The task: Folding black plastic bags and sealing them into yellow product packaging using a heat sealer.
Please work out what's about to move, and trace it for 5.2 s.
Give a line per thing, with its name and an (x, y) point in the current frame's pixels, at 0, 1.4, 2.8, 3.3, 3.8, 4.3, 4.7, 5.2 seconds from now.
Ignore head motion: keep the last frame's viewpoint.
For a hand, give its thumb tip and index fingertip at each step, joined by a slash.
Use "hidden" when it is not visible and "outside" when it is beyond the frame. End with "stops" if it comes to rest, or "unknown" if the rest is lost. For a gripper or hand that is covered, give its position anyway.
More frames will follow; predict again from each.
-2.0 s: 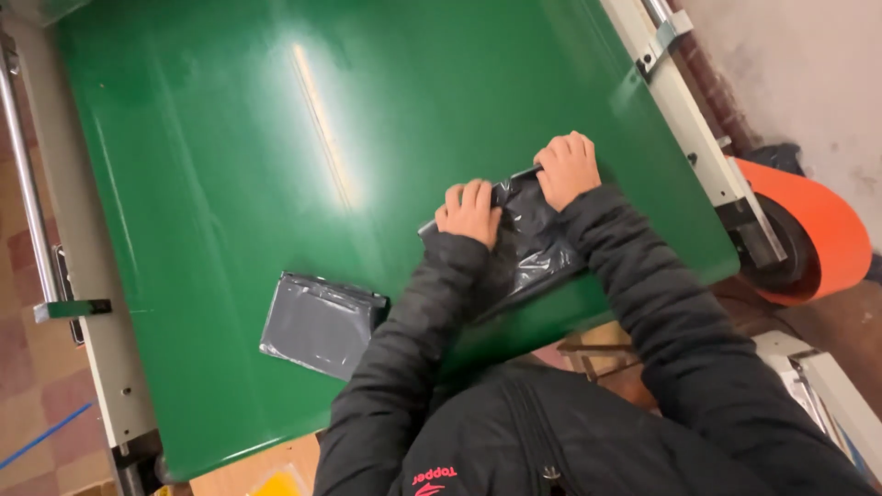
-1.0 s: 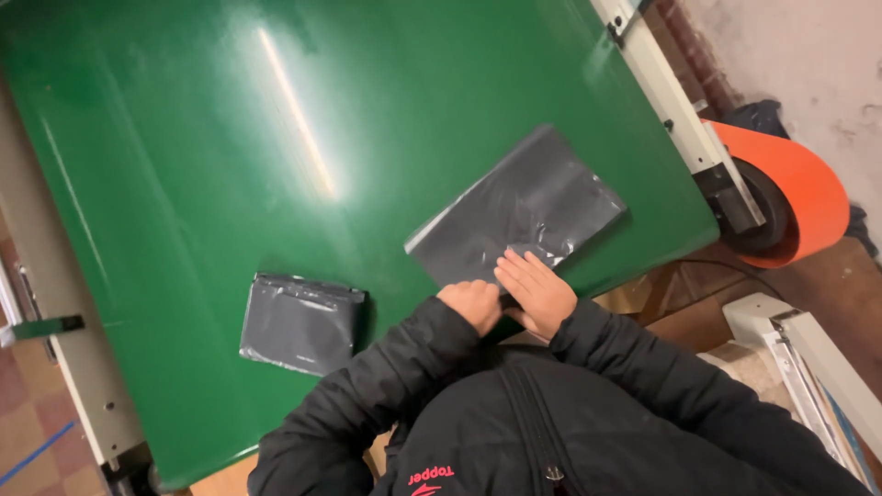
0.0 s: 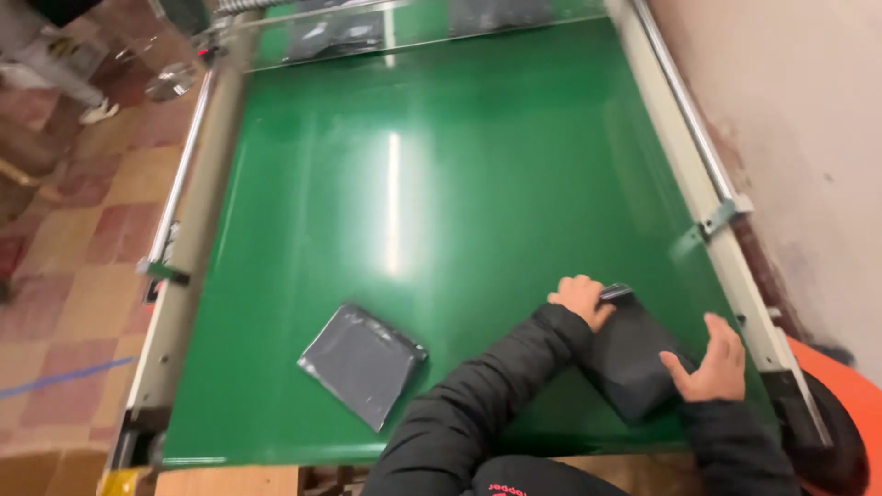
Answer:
folded black plastic bags: (631, 353) (533, 322) (496, 394) (499, 380) (521, 405) hidden hidden hidden
folded black plastic bags: (362, 364) (362, 364) (362, 364) (362, 364) (362, 364) (372, 351) (355, 368) (449, 322)
yellow printed package: hidden outside (460, 282) (470, 286) (508, 339) (529, 325) (511, 326) (511, 326)
left hand: (614, 309)/(599, 295) outside (502, 327)/(497, 324) (446, 350)/(435, 343) (463, 396)/(458, 392) (334, 338)/(300, 313) (246, 431)/(240, 428) outside
right hand: (666, 344)/(715, 315) (538, 293)/(542, 301) (515, 386)/(525, 374) (521, 321)/(522, 331) (570, 382)/(567, 388) (558, 328)/(574, 327) (375, 349)/(395, 332) (455, 329)/(454, 323)

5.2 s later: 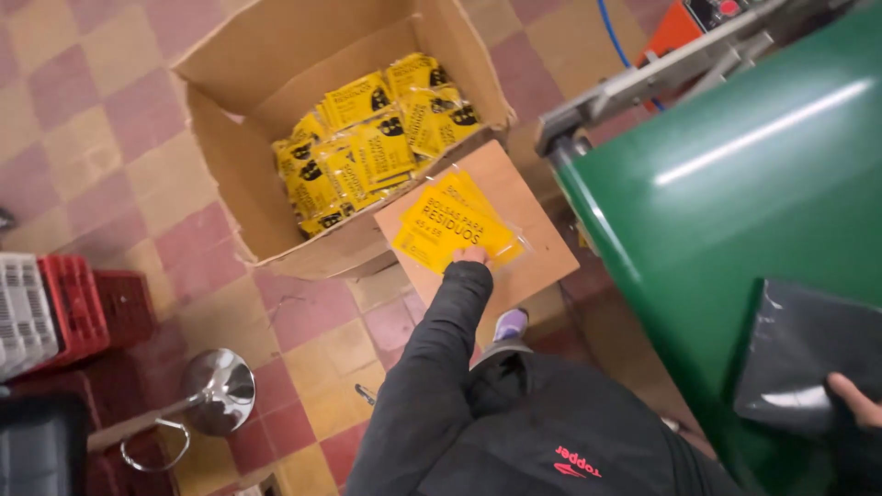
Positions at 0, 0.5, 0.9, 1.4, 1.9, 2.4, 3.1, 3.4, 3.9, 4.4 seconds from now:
folded black plastic bags: (810, 361) (794, 384) (794, 453) (747, 389) (749, 366) hidden hidden hidden hidden hidden
yellow printed package: (452, 230) (642, 182) outside outside outside (800, 358) outside outside outside outside
left hand: (492, 261)/(487, 258) (682, 235)/(676, 234) (826, 341)/(826, 331) (845, 366)/outside (778, 293)/(771, 274) (691, 348)/(695, 342) outside outside outside outside
right hand: (832, 386)/(831, 379) (836, 406)/(833, 384) outside/(862, 478) (796, 415)/(815, 402) (848, 376)/(832, 377) (801, 441)/(789, 448) outside outside outside outside

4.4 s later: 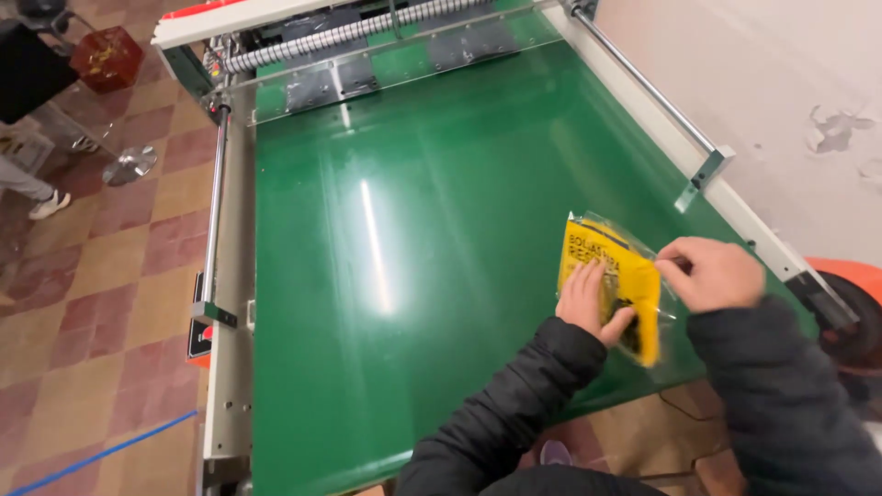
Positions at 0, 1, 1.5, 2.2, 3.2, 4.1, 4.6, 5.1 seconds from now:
yellow printed package: (617, 282) outside outside outside outside stops
yellow printed package: (606, 287) outside outside outside outside stops
left hand: (630, 311)/(597, 263) outside outside outside outside outside outside outside
right hand: (660, 262)/(665, 261) outside outside outside outside outside unknown

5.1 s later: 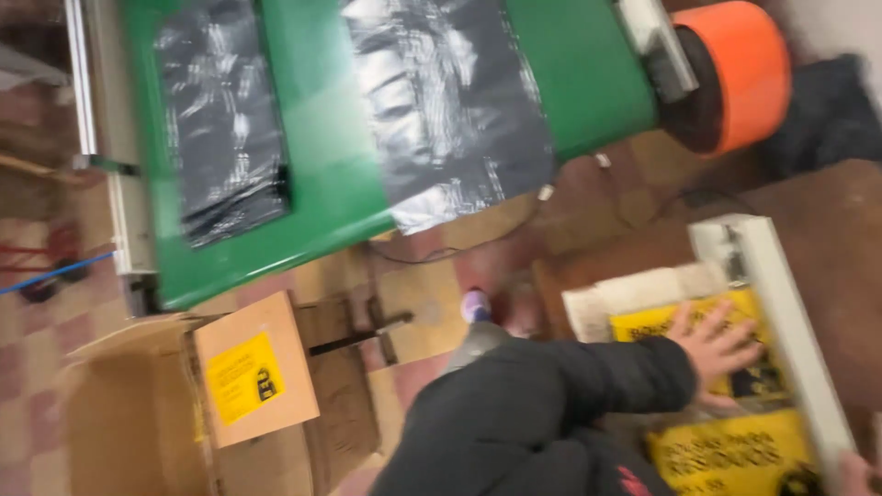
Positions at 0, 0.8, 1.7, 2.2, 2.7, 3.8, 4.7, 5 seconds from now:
yellow printed package: (692, 351) (692, 351) (692, 351) (692, 351) (692, 351) (683, 353) (605, 301) (410, 251)
yellow printed package: (737, 457) (737, 457) (737, 457) (737, 457) (737, 457) (737, 457) (735, 460) (694, 326)
white heat sealer arm with black handle: (802, 358) (794, 362) (786, 356) (786, 355) (788, 353) (859, 431) outside hidden
left hand: (729, 408)/(757, 346) (723, 418)/(755, 355) (724, 417)/(754, 355) (724, 418)/(752, 355) (726, 417)/(754, 355) (703, 363)/(705, 294) (554, 317)/(543, 300) (309, 331)/(299, 320)
right hand: (829, 382)/(829, 369) (843, 469)/(866, 487) (844, 469)/(864, 487) (845, 470)/(863, 489) (847, 469)/(864, 489) outside (743, 495)/(787, 470) (601, 228)/(595, 211)

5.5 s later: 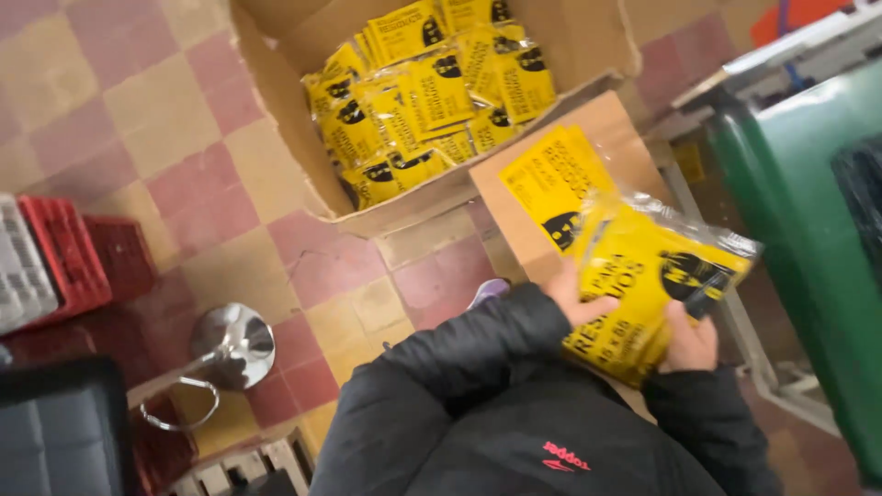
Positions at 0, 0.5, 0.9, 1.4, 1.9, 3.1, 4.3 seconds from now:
yellow printed package: (648, 282) (517, 196) (422, 42) (422, 42) hidden hidden hidden
yellow printed package: (656, 295) (526, 204) (423, 35) (423, 35) hidden hidden hidden
glossy black plastic bag stack: (861, 220) (861, 220) (861, 220) (861, 220) outside outside outside
left hand: (614, 299)/(611, 247) (427, 222)/(400, 193) (381, 264)/(357, 249) (854, 253)/outside outside (826, 251)/(859, 244) outside
right hand: (671, 303)/(668, 280) (526, 187)/(519, 163) (517, 95)/(516, 103) (860, 338)/(853, 334) outside outside outside

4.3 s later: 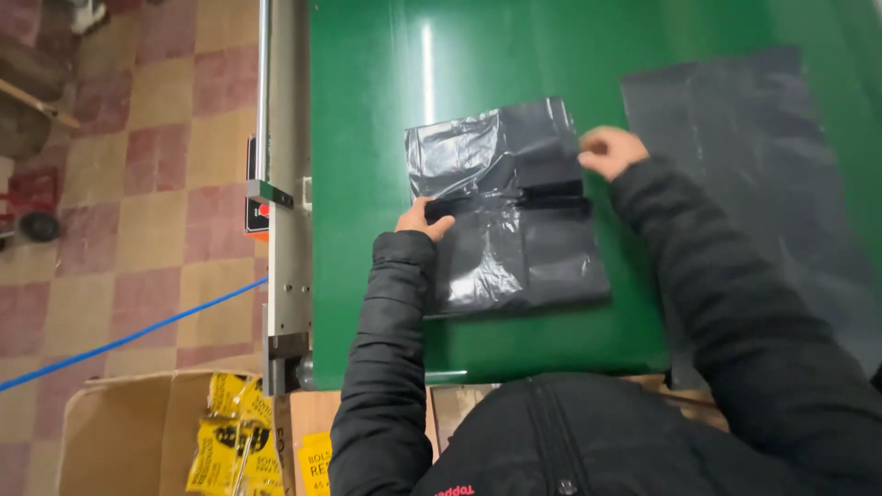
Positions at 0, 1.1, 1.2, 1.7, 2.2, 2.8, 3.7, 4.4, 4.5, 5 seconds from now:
glossy black plastic bag stack: (504, 209) (510, 253) (506, 244) (504, 271) (531, 265) (512, 270) stops
matte black plastic bag stack: (744, 193) (744, 193) (744, 193) (744, 193) (744, 193) (738, 239) (684, 166) (716, 204) (718, 217) (763, 221)
left hand: (448, 219)/(432, 203) (432, 217)/(426, 198) (493, 228)/(485, 195) (457, 342)/(446, 294) (471, 218)/(491, 259) (666, 358)/(695, 343) (640, 198)/(629, 194) (614, 195)/(599, 197) (617, 196)/(603, 196) (701, 283)/(694, 279)
right hand: (580, 158)/(584, 144) (542, 279)/(543, 246) (487, 234)/(490, 207) (532, 288)/(540, 260) (559, 311)/(558, 303) (712, 383)/(707, 362) (770, 107)/(834, 80) (867, 193)/(874, 178) (872, 239)/(858, 217) (738, 301)/(750, 254)

